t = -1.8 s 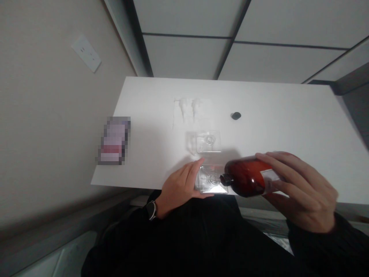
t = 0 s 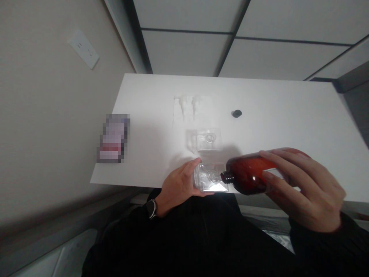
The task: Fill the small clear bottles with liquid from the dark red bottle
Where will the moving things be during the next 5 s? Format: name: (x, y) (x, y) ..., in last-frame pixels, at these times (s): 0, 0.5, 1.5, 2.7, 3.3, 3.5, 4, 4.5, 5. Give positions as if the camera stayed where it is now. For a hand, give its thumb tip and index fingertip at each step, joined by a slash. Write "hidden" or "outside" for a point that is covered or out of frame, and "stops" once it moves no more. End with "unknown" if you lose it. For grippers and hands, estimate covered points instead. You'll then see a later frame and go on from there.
dark red bottle: (260, 172) (261, 172) (261, 172) (262, 172) (262, 172) (262, 172) (254, 177) (279, 179) (285, 180)
small clear square bottle: (212, 177) (211, 177) (212, 177) (212, 177) (212, 177) (212, 177) (211, 177) (180, 162) (175, 143)
left hand: (211, 192)/(200, 160) (209, 191)/(200, 159) (210, 193)/(201, 159) (211, 193)/(202, 160) (210, 193)/(202, 160) (210, 192)/(202, 160) (212, 192)/(204, 161) (182, 174)/(172, 148) (179, 153)/(175, 129)
right hand: (264, 172)/(252, 172) (264, 173)/(254, 175) (263, 171)/(255, 173) (264, 171)/(254, 176) (264, 172)/(256, 177) (264, 171)/(256, 177) (251, 180)/(261, 170) (256, 188)/(302, 167) (267, 189)/(311, 168)

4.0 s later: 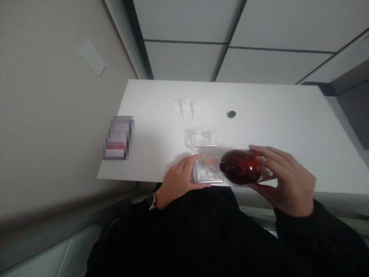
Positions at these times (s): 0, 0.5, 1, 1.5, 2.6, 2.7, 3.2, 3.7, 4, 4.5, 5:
dark red bottle: (245, 167) (268, 170) (273, 170) (276, 170) (251, 154) (250, 154) (248, 153) (251, 152) (251, 152) stops
small clear square bottle: (208, 171) (180, 156) (175, 141) (182, 138) (195, 158) stops
small clear square bottle: (205, 138) (205, 138) (205, 138) (204, 141) (217, 159) stops
left hand: (209, 186)/(202, 157) (182, 168)/(173, 145) (179, 150)/(175, 128) (190, 149)/(190, 116) (204, 171)/(205, 139) stops
right hand: (243, 171)/(250, 159) (249, 179)/(286, 157) (259, 179)/(295, 158) (261, 177)/(296, 157) (251, 157)/(258, 148) (251, 157)/(254, 148) (253, 154)/(249, 149) (255, 153)/(248, 150) (256, 152)/(248, 151) (260, 151)/(251, 152) (262, 151)/(250, 151)

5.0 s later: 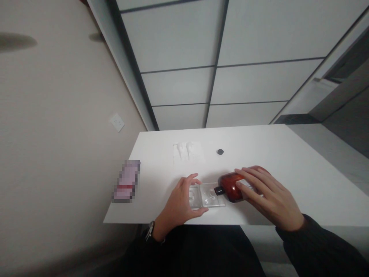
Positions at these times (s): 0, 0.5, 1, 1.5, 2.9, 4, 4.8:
dark red bottle: (240, 185) (242, 184) (244, 183) (245, 182) (248, 181) (248, 179) (248, 178)
left hand: (203, 209)/(199, 177) (204, 209)/(200, 178) (203, 209)/(200, 177) (203, 209)/(200, 179) (205, 208)/(204, 190) (204, 209)/(201, 185) (204, 209)/(201, 185)
right hand: (247, 185)/(236, 186) (248, 184)/(237, 186) (250, 183)/(237, 184) (251, 182)/(238, 183) (253, 180)/(239, 182) stops

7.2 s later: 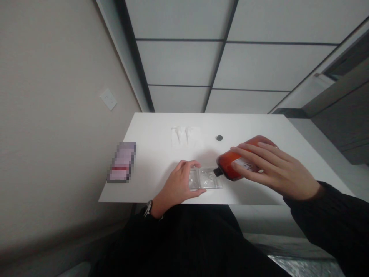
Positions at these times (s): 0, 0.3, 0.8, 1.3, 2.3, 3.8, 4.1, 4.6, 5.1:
dark red bottle: (245, 158) (244, 158) (237, 160) (236, 158) (244, 171) (227, 155) stops
small clear square bottle: (193, 178) (192, 179) (193, 179) (193, 178) (193, 183) (187, 158) (187, 157) (183, 159) (183, 159)
black bottle cap: (220, 138) (220, 138) (220, 138) (220, 138) (220, 138) (220, 138) (220, 138) (242, 126) (232, 147)
left hand: (202, 190)/(200, 168) (202, 190)/(200, 168) (203, 190)/(201, 168) (201, 189)/(199, 167) (200, 173)/(199, 161) (195, 167)/(196, 144) (195, 168)/(197, 140) (177, 144)/(172, 129) (164, 139)/(163, 133)
right hand: (256, 157)/(234, 166) (255, 157)/(232, 167) (246, 161)/(224, 170) (237, 162)/(219, 172) (238, 162)/(223, 165) (226, 159)/(230, 141) (227, 136)/(225, 130) (238, 130)/(235, 122) (231, 148)/(230, 144)

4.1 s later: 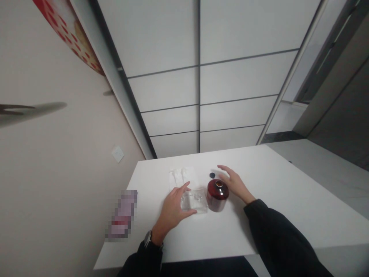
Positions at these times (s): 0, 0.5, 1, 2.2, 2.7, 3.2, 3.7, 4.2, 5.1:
black bottle cap: (212, 175) (225, 167) (219, 188) (219, 186) stops
white pump head: (174, 173) (174, 173) (174, 173) (174, 173) (174, 172) (173, 185) (178, 196) (180, 199) (180, 199)
left hand: (194, 213)/(191, 183) (171, 191)/(168, 177) (162, 187)/(162, 180) (170, 186)/(168, 179) (179, 170)/(176, 167) (175, 188)/(171, 181) (182, 202)/(176, 191) (188, 210)/(181, 191) (187, 210)/(182, 195)
right hand: (218, 175)/(217, 168) (222, 170)/(220, 163) (219, 189)/(216, 185) (216, 186)/(212, 185) stops

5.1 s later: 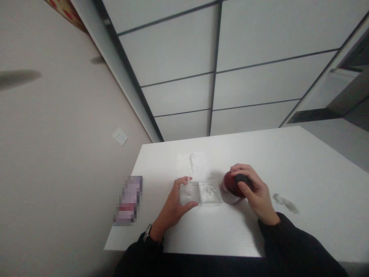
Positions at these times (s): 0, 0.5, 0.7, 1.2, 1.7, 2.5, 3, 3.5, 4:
left hand: (196, 202)/(190, 185) (196, 202)/(189, 184) (197, 202)/(191, 183) (196, 202)/(192, 187) (191, 193)/(186, 188) (188, 195)/(188, 189) (190, 195)/(188, 187) (188, 194)/(190, 187) (201, 203)/(193, 181)

